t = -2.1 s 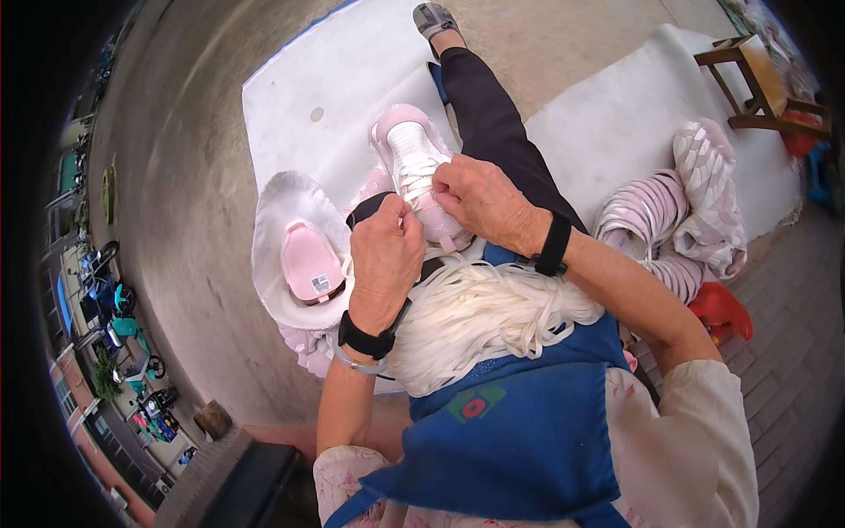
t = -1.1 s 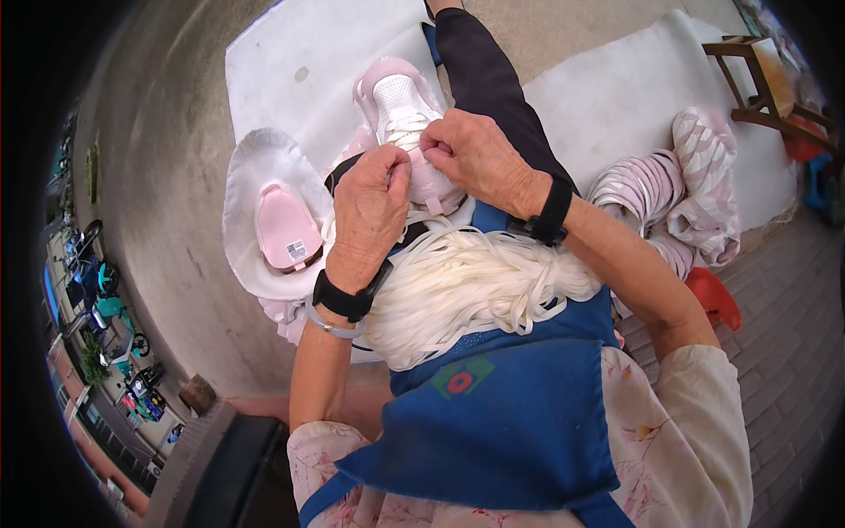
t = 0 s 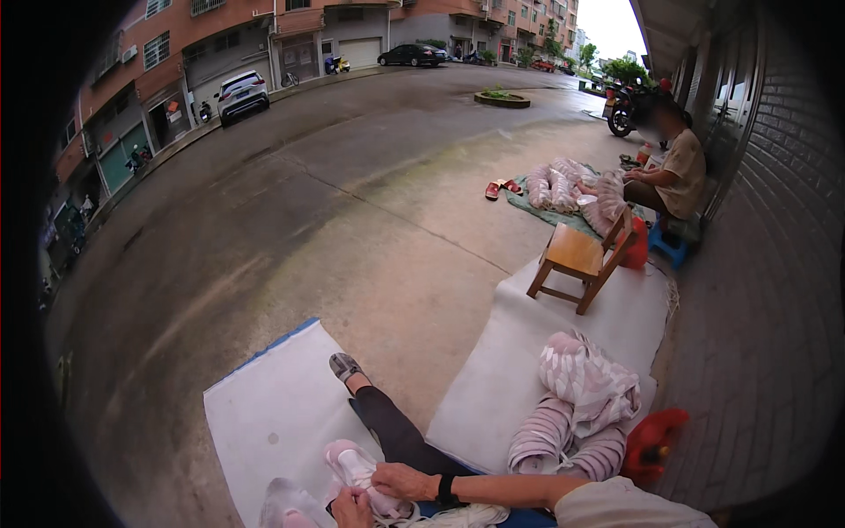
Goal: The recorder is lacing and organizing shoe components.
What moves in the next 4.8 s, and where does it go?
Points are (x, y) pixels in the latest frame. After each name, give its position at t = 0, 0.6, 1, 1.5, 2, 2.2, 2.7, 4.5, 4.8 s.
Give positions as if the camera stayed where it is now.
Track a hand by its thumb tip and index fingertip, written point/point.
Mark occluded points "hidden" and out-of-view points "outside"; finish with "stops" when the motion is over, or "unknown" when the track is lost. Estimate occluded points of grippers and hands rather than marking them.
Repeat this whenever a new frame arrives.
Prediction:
left hand: (364, 495)/(363, 495) (325, 516)/(328, 512) outside (365, 500)/(357, 502) (370, 504)/(362, 508) (377, 500)/(367, 507) stops
right hand: (379, 489)/(379, 485) (393, 439)/(391, 444) (452, 453)/(454, 451) (434, 453)/(437, 450) (387, 486)/(387, 481) (384, 480)/(383, 475) (374, 489)/(377, 484) (379, 496)/(379, 492) (389, 498)/(397, 495)

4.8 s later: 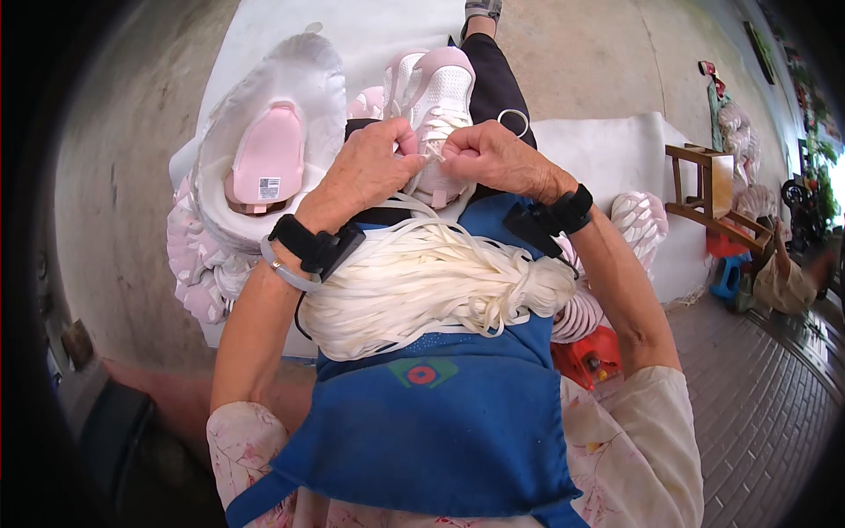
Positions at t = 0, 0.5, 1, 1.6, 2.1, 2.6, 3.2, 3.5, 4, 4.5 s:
pink and white shoe upper: (440, 124) (440, 122) (439, 124) (441, 124) (443, 121) (442, 123) (449, 110) (424, 119) (427, 115) (432, 115)
white shoelace: (434, 139) (440, 135) (440, 130) (434, 132) (438, 127) (439, 131) (445, 118) (415, 130) (423, 117) (427, 120)
left hand: (417, 163)/(403, 159) (431, 147)/(426, 139) (433, 138)/(422, 132) (418, 143)/(415, 134) (435, 134)/(429, 130) (431, 136)/(421, 130) (430, 124)/(418, 117) (398, 139)/(396, 132) (414, 130)/(410, 128) (418, 124)/(410, 135)
right hand: (448, 167)/(459, 172) (450, 148)/(457, 135) (450, 147)/(461, 139) (449, 134)/(455, 124) (447, 137)/(452, 124) (447, 141)/(453, 147) (449, 139)/(448, 131) (423, 156)/(424, 152) (432, 124)/(446, 118) (436, 130)/(444, 122)

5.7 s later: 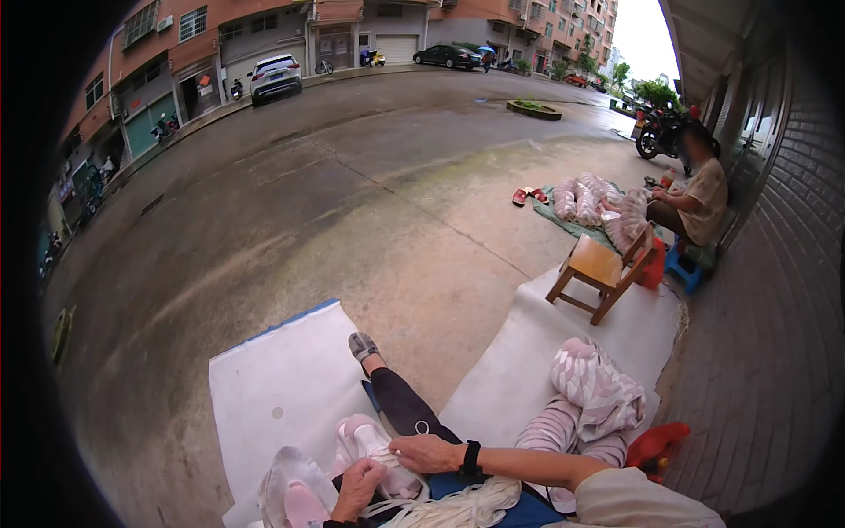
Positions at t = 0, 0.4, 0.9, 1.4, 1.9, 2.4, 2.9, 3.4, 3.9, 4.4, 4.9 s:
left hand: (382, 468)/(381, 473) (382, 469)/(376, 471) (385, 466)/(380, 464) (357, 479)/(356, 478) (373, 483)/(367, 476) (369, 486)/(365, 490) (378, 471)/(375, 469) (376, 475)/(375, 471) (378, 474)/(375, 470) (382, 477)/(378, 473) (358, 475)/(358, 473)
right hand: (402, 460)/(395, 453) (416, 454)/(415, 449) (457, 440)/(456, 437) (484, 430)/(478, 430) (415, 459)/(410, 450) (411, 465)/(416, 463) (407, 463)/(410, 459) (416, 454)/(412, 453) (404, 461)/(407, 458) (428, 463)/(428, 459) (429, 446)/(428, 442)

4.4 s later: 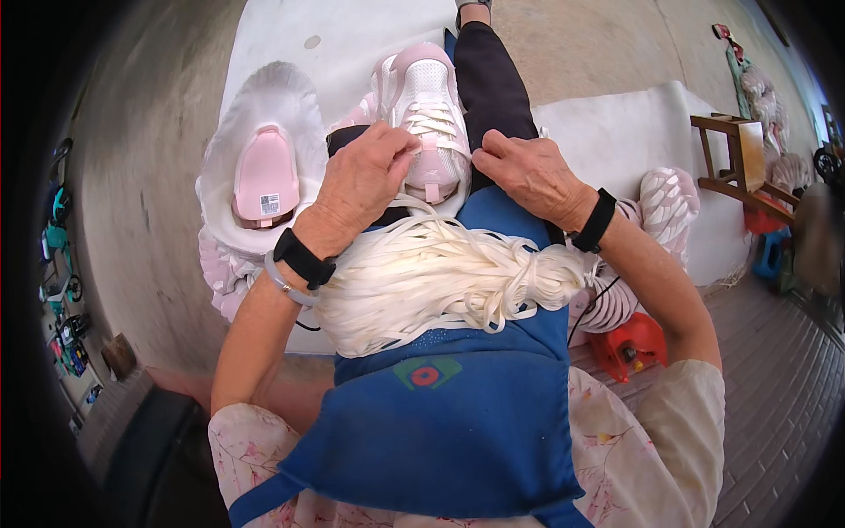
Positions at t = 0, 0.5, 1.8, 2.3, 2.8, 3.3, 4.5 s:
pink and white shoe upper: (429, 124) (426, 125) (431, 123) (416, 120) (411, 125) (410, 122) (416, 126)
white shoelace: (430, 133) (427, 139) (426, 136) (413, 126) (402, 130) (401, 127) (416, 136)
left hand: (409, 157)/(406, 148) (375, 140)/(376, 137) (393, 153)/(394, 161) (384, 144)/(385, 153) (371, 146)/(373, 153) (377, 156)/(368, 153) (396, 170)/(404, 159)
right hand: (488, 170)/(491, 164) (510, 148)/(511, 141) (423, 170)/(421, 161) (401, 158)/(404, 150) (388, 156)/(389, 154) (388, 154)/(391, 152) (422, 174)/(427, 170)

